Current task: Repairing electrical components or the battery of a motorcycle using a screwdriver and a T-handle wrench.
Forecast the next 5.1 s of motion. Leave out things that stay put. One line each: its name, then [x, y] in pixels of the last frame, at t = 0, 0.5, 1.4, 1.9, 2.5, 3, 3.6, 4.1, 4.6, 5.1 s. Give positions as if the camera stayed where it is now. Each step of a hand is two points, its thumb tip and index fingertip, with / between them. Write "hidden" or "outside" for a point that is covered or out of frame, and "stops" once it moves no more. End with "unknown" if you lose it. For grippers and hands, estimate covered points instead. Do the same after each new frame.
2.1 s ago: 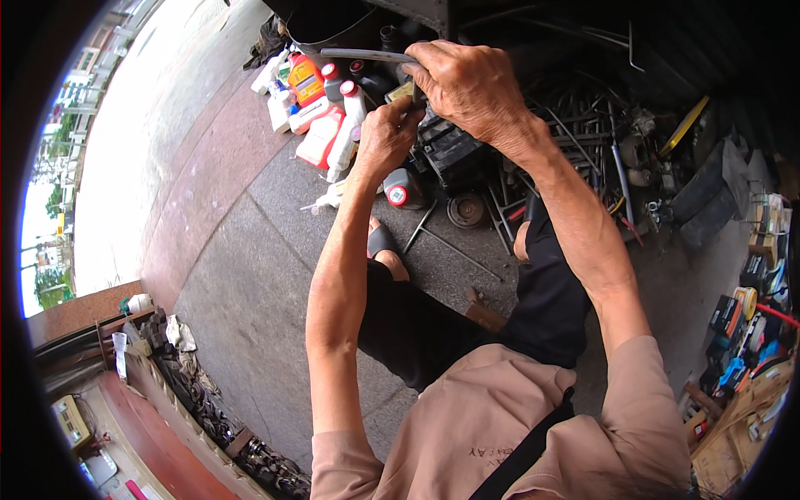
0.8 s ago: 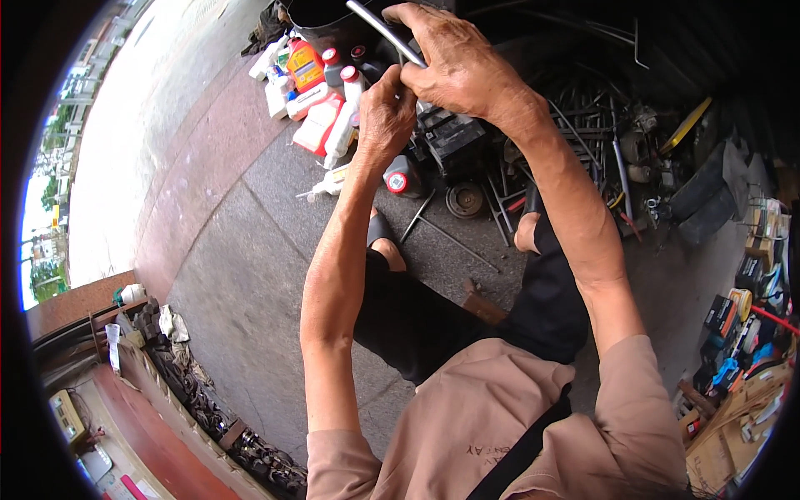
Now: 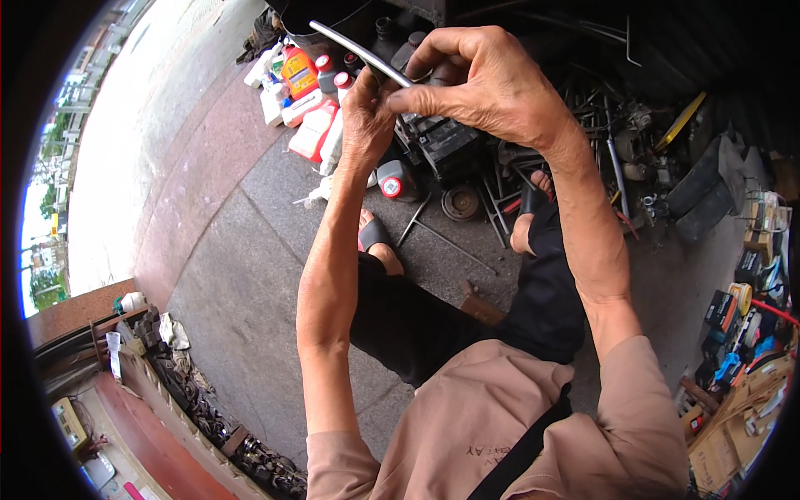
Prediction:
metal T-handle wrench: [382, 70] [357, 72] [352, 74] [355, 70] [336, 79] [443, 61] [484, 50] [479, 49] [453, 34] [428, 21]
left hand: [398, 81]/[400, 68] [383, 84]/[385, 77] [390, 67]/[393, 91] [390, 86]/[384, 82] [373, 64]/[362, 109] [460, 72]/[434, 86] [493, 69]/[477, 71] [487, 70]/[466, 74] [463, 52]/[452, 54] [467, 59]/[458, 41]
right hand: [395, 103]/[411, 82] [536, 17]/[551, 21] [526, 97]/[542, 101] [520, 115]/[544, 116] [529, 113]/[545, 109] [512, 43]/[536, 10] [501, 45]/[503, 37] [497, 38]/[501, 43] [478, 18]/[476, 8] [434, 29]/outside

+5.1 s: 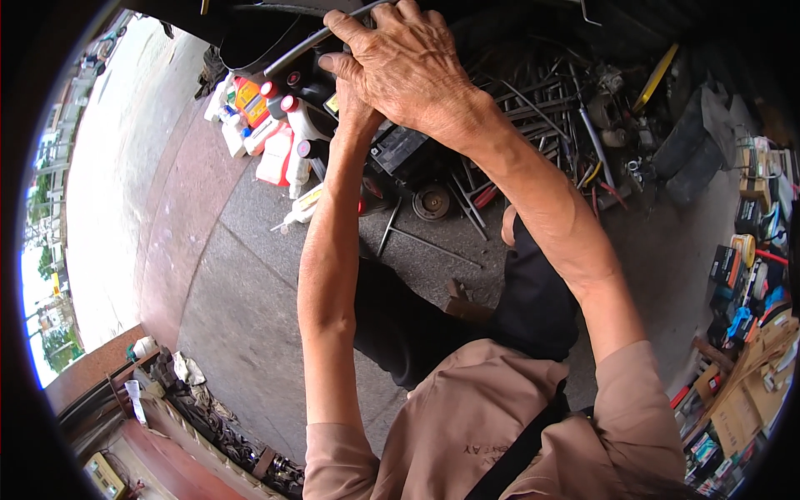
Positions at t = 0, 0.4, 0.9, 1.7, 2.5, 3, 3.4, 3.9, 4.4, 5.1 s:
metal T-handle wrench: [340, 35] [359, 59] [345, 34] [383, 52] [346, 59] [350, 45] [350, 66] [342, 48] [329, 64] [349, 42]
left hand: [399, 61]/[385, 44] [389, 64]/[375, 44] [371, 56]/[372, 36] [419, 61]/[415, 52] [392, 57]/[379, 75] [380, 61]/[377, 51] [396, 59]/[379, 57] [374, 65]/[367, 58] [376, 59]/[368, 56] [387, 60]/[370, 59]
right hand: [335, 49]/[352, 2] [339, 82]/[335, 17] outside [500, 6]/[516, 20] [495, 9]/[509, 20] [488, 10]/[503, 21] [490, 13]/[506, 24] [474, 36]/[493, 39] [472, 41]/[487, 41] [465, 50]/[489, 66]

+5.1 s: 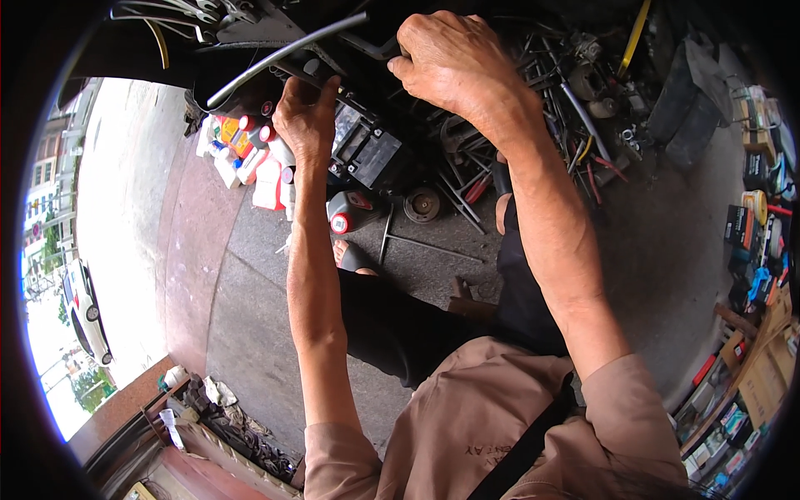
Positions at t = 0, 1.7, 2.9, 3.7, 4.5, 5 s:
metal T-handle wrench: [298, 72] [281, 85] [285, 97] [439, 271] [443, 264] [443, 264]
left hand: [338, 81]/[322, 83] [326, 90]/[320, 83] [329, 112]/[316, 120] [433, 275]/[435, 272] [403, 204]/[399, 205] [340, 164]/[330, 167]
right hand: [399, 58]/[429, 68] [397, 95]/[406, 90] [384, 99]/[388, 91] [455, 151]/[478, 134] [498, 103]/[516, 93] [390, 100]/[384, 94]

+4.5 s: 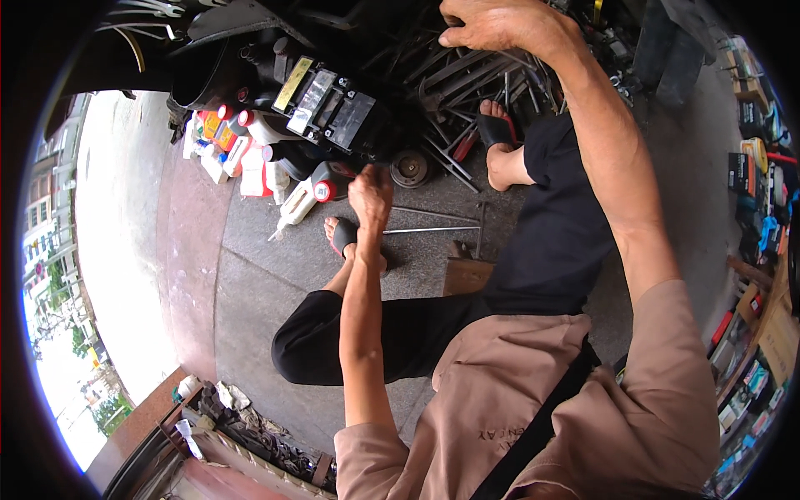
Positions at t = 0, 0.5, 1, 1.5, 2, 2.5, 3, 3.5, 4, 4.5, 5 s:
left hand: [388, 167]/[384, 170] [318, 135]/[309, 140] [321, 134]/[317, 134] [324, 135]/[322, 135] [322, 130]/[315, 135] [323, 129]/[316, 136] [320, 137]/[319, 137] [319, 131]/[314, 135] [315, 144]/[314, 140] [315, 141]/[310, 149] [318, 138]/[316, 136]
right hand: [460, 33]/[479, 23] [358, 60]/[353, 56] [356, 80]/[351, 80] [358, 77]/[350, 77] [355, 82]/[350, 74] [348, 81]/[352, 78] [332, 53]/[337, 50] [388, 56]/[395, 57] [349, 60]/[356, 56] [328, 77]/[332, 68] [322, 90]/[317, 78]

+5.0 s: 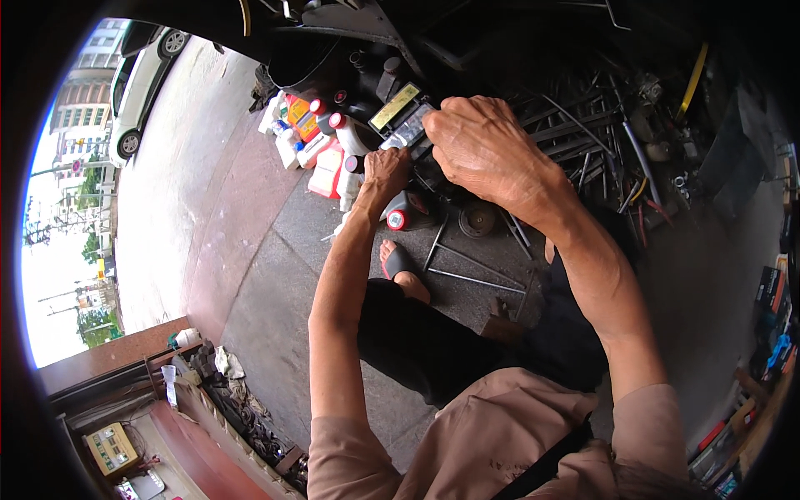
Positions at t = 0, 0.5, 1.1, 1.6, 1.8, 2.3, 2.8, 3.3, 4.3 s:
small metal bolt: hidden hidden hidden hidden [395, 104] [380, 120] [374, 137] [455, 92] hidden
left hand: [403, 167]/[401, 163] [405, 167]/[399, 171] [402, 167]/[396, 164] [382, 110]/[384, 116] [384, 106]/[391, 100] [380, 127]/[391, 121] [368, 141]/[378, 142] [287, 174]/[292, 156] [271, 183]/[277, 167]
right hand: [439, 141]/[438, 127] [445, 150]/[446, 138] [419, 159]/[415, 152] [420, 127]/[421, 113] [414, 116]/[419, 102] [386, 122]/[390, 115] [388, 142]/[382, 126] [457, 91]/[457, 86] [457, 114]/[457, 110]

